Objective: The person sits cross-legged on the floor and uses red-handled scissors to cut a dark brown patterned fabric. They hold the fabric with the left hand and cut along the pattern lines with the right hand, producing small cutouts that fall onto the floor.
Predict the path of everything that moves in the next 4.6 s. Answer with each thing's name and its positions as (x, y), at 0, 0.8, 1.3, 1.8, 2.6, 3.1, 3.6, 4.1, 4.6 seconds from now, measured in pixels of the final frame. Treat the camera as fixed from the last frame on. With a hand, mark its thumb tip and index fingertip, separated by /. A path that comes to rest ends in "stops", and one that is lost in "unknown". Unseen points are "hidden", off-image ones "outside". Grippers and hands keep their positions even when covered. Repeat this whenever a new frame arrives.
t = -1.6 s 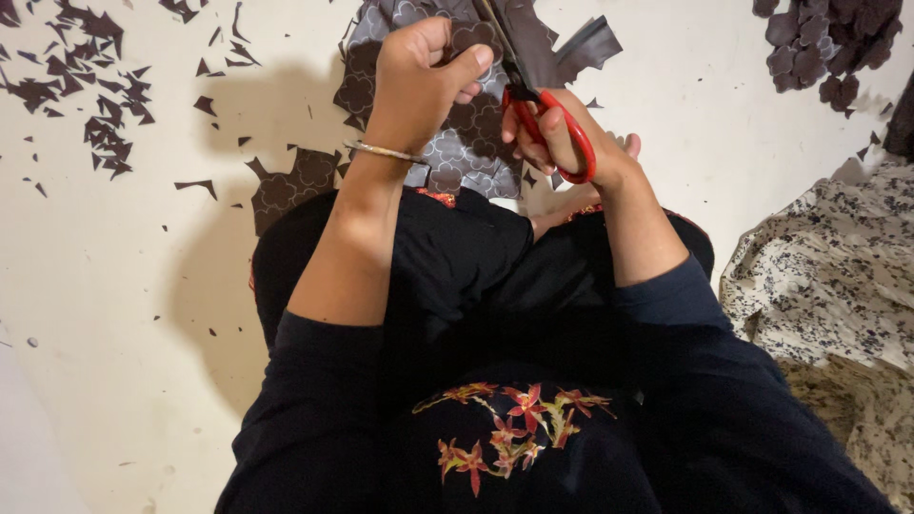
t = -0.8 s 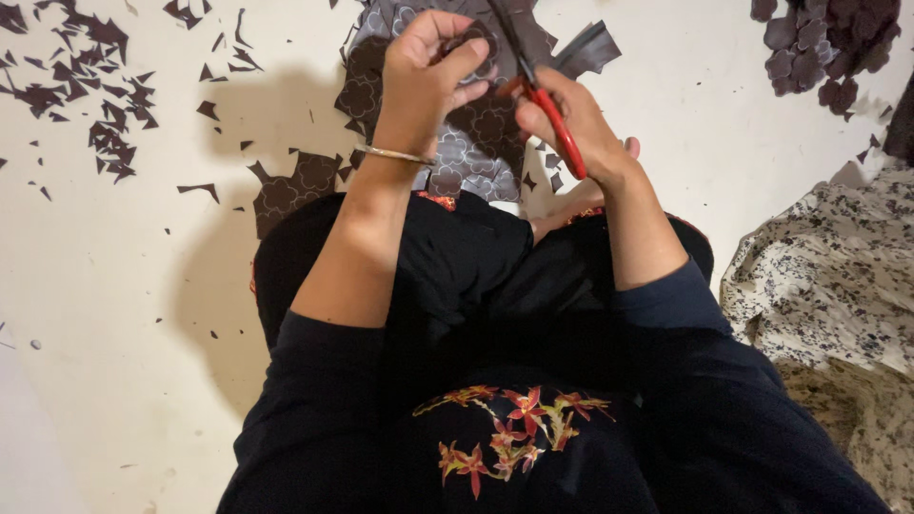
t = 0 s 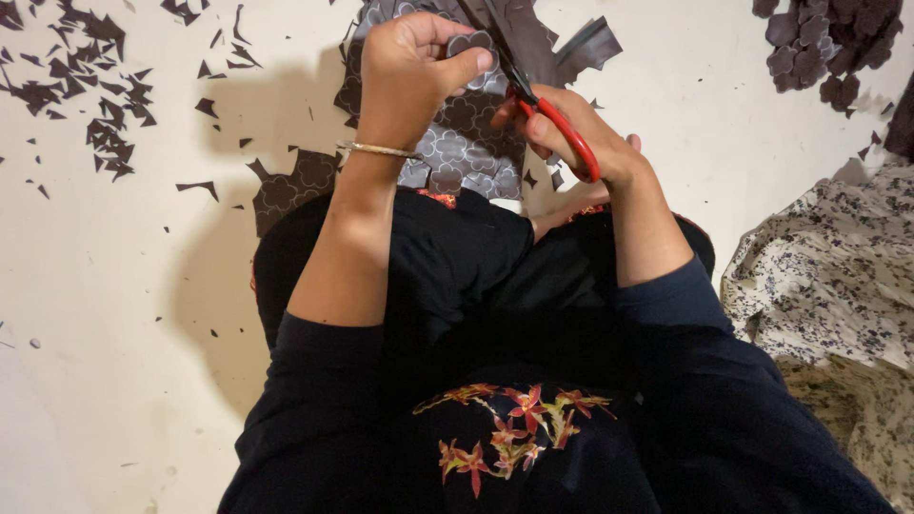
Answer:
red-handled scissors: (524, 91) (532, 96) (570, 55) (556, 54) (514, 83) (525, 72) (534, 66) (539, 55) (553, 57)
brown flower-patterned fabric sheet: (500, 40) (500, 40) (500, 40) (500, 40) (500, 40) (500, 40) (500, 40) (500, 40) (487, 73)
small brown fabric flower cutout: (471, 53) (471, 59) (511, 78) (489, 50) (471, 29) (448, 39) (387, 5) hidden hidden
left hand: (483, 53)/(476, 37) (482, 57)/(479, 46) (502, 93)/(511, 83) (493, 57)/(492, 50) (476, 36)/(468, 33) (461, 43)/(445, 19) (422, 8)/outside (419, 106)/(390, 10) (442, 39)/(442, 23)
right hand: (538, 126)/(504, 127) (542, 122)/(525, 136) (529, 87)/(536, 98) (559, 76)/(517, 76) (524, 101)/(491, 117) (527, 80)/(504, 108) (537, 70)/(511, 100) (536, 63)/(513, 95) (523, 68)/(531, 84)

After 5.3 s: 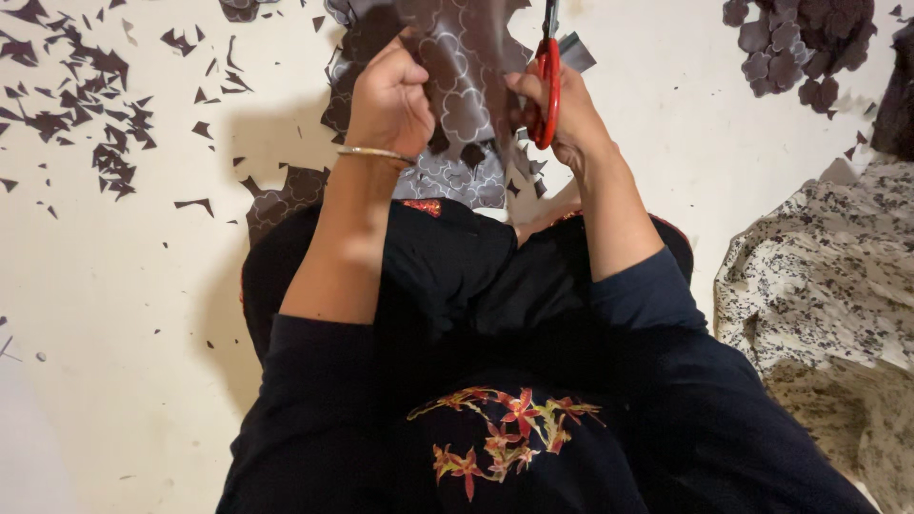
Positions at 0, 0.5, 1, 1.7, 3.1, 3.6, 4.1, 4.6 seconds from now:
red-handled scissors: (548, 49) (618, 20) (631, 8) (623, 14) (478, 121) (477, 120) stops
brown flower-patterned fabric sheet: (457, 71) (496, 49) (472, 3) (453, 27) hidden hidden hidden hidden
left hand: (416, 72)/(433, 38) (433, 122)/(466, 29) (425, 50)/(434, 17) (422, 38)/(424, 44) (393, 4)/outside (413, 16)/outside (432, 30)/(423, 24) (441, 34)/(437, 28)
right hand: (511, 76)/(521, 81) (570, 35)/(584, 37) (592, 32)/(598, 21) (593, 21)/(592, 19) (496, 129)/(465, 170) (504, 119)/(458, 170) (506, 119)/(453, 170) (508, 120)/(461, 162)

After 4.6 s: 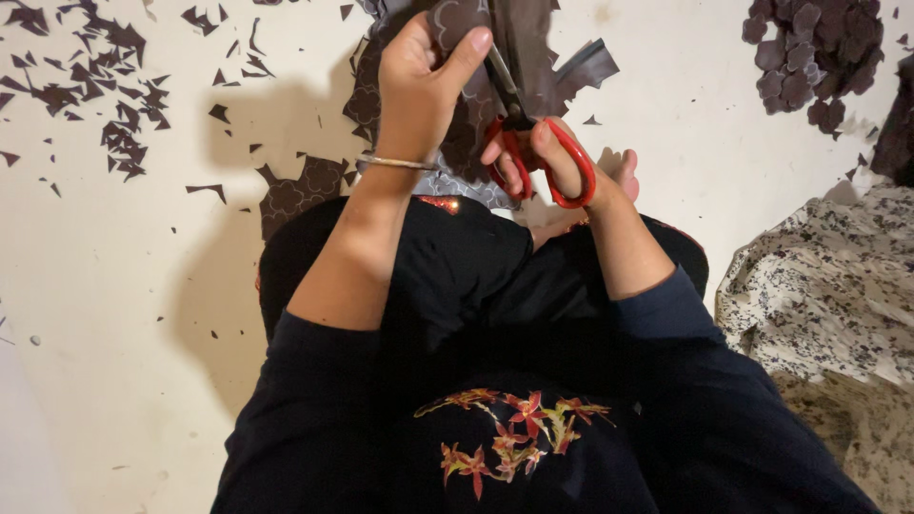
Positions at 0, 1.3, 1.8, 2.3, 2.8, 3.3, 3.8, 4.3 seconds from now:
red-handled scissors: (517, 119) (512, 111) (522, 108) (521, 106) (552, 111) (543, 123) stops
brown flower-patterned fabric sheet: (486, 79) (489, 73) (480, 66) (481, 66) (470, 63) (478, 70) (477, 78) (477, 80)
left hand: (482, 35)/(478, 29) (478, 28)/(478, 22) (474, 30)/outside (469, 24)/(471, 1) outside outside outside (451, 7)/(451, 1)
right hand: (546, 125)/(488, 163) (540, 130)/(517, 165) (548, 127)/(531, 162) (548, 137)/(505, 153) (591, 127)/(529, 170) (570, 129)/(536, 179) stops

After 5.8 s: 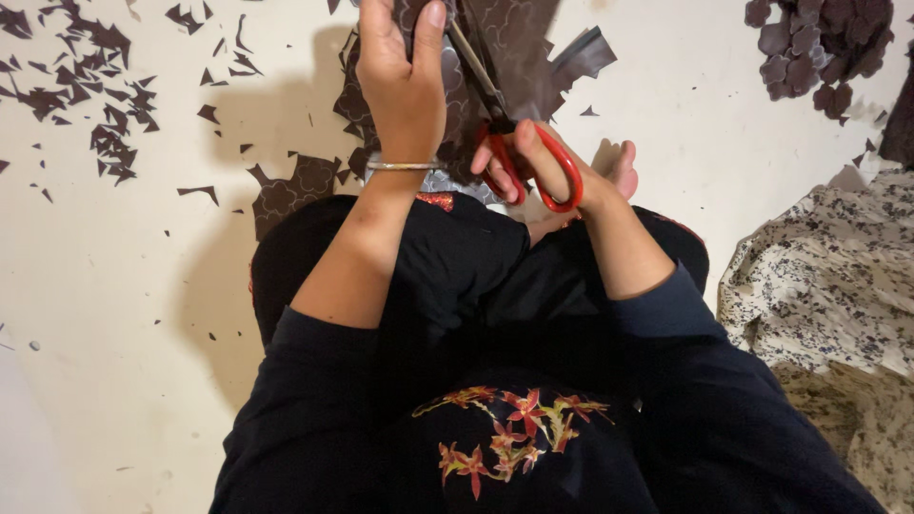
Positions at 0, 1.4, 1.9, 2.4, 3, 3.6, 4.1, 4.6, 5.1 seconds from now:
red-handled scissors: (501, 121) (503, 106) (499, 106) (509, 103) (514, 103) (516, 102) (512, 105) (519, 103) (516, 110)
brown flower-patterned fabric sheet: (483, 74) (482, 57) (487, 56) (490, 54) (495, 58) (492, 64) (487, 70) (481, 77) (478, 84)
left hand: (436, 9)/outside (448, 10)/(447, 19) (442, 13)/(445, 25) (480, 37)/(468, 42) (479, 44)/(480, 37) (484, 44)/(482, 30) (484, 46)/(481, 30) (472, 49)/(475, 37) (474, 41)/(467, 46)
right hand: (535, 122)/(482, 174) (524, 121)/(495, 152) (527, 120)/(476, 147) (545, 112)/(477, 149) (551, 121)/(488, 144) (547, 122)/(519, 149) (542, 123)/(518, 154) (554, 117)/(535, 154) (547, 132)/(530, 161)

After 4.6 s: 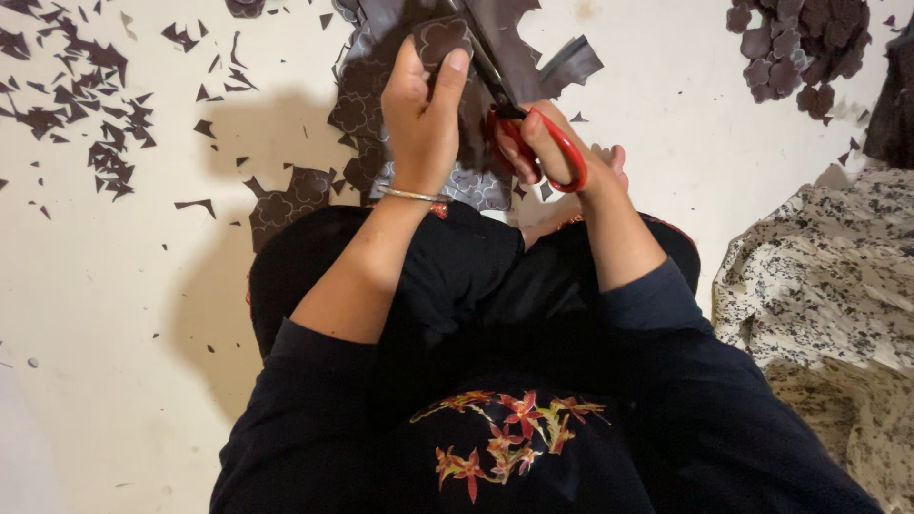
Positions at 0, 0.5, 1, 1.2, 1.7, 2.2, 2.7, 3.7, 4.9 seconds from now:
red-handled scissors: (507, 107) (504, 114) (505, 111) (506, 109) (513, 90) (509, 107) (503, 110) (541, 71) (495, 105)
brown flower-patterned fabric sheet: (468, 83) (466, 90) (461, 86) (461, 86) (349, 121) stops
small brown fabric flower cutout: hidden hidden hidden hidden (450, 53) (452, 68) (450, 71) (497, 84) (447, 49)
left hand: (459, 56)/(462, 44) (461, 48)/(454, 53) (460, 45)/(453, 45) (459, 44)/(452, 42) (462, 45)/(463, 48) (469, 63)/(459, 81) (468, 66)/(457, 81) (494, 80)/(491, 70) (463, 62)/(456, 37)
right hand: (540, 120)/(524, 157) (534, 135)/(519, 164) (543, 124)/(524, 164) (544, 123)/(527, 165) (539, 119)/(488, 124) (532, 138)/(489, 143) (532, 145)/(501, 150) (511, 104)/(520, 111) (515, 140)/(472, 134)

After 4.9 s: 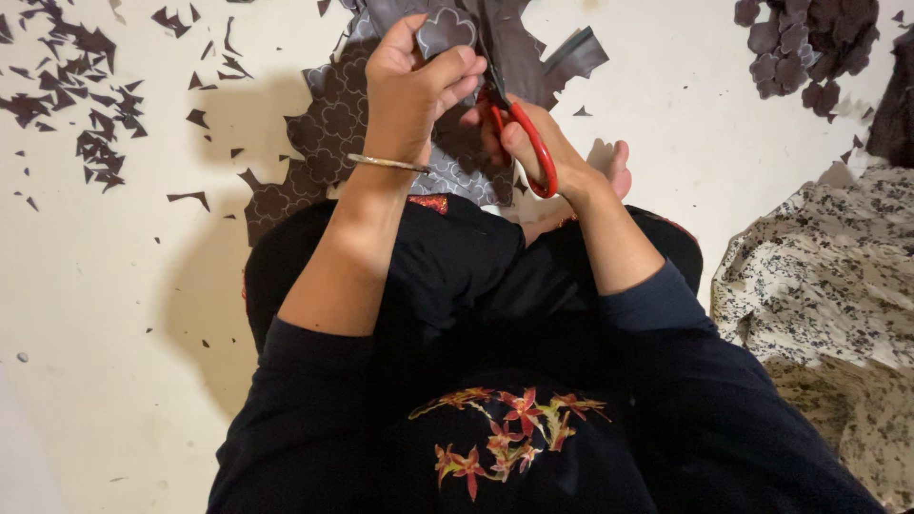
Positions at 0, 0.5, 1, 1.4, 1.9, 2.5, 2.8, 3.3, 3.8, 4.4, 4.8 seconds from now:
left hand: (464, 48)/(457, 22) (470, 48)/(461, 23) (463, 46)/(462, 25) (451, 43)/(455, 33) (453, 24)/(451, 31) (452, 30)/(454, 30) (453, 30)/(454, 30) (452, 44)/(459, 33) stops
right hand: (518, 130)/(473, 124) (522, 128)/(473, 129) (535, 125)/(494, 136) (534, 123)/(513, 139) (541, 127)/(507, 144) (540, 128)/(512, 149) (545, 121)/(514, 150) (542, 113)/(492, 124) (536, 124)/(485, 131) (549, 122)/(513, 144) (546, 116)/(518, 139)

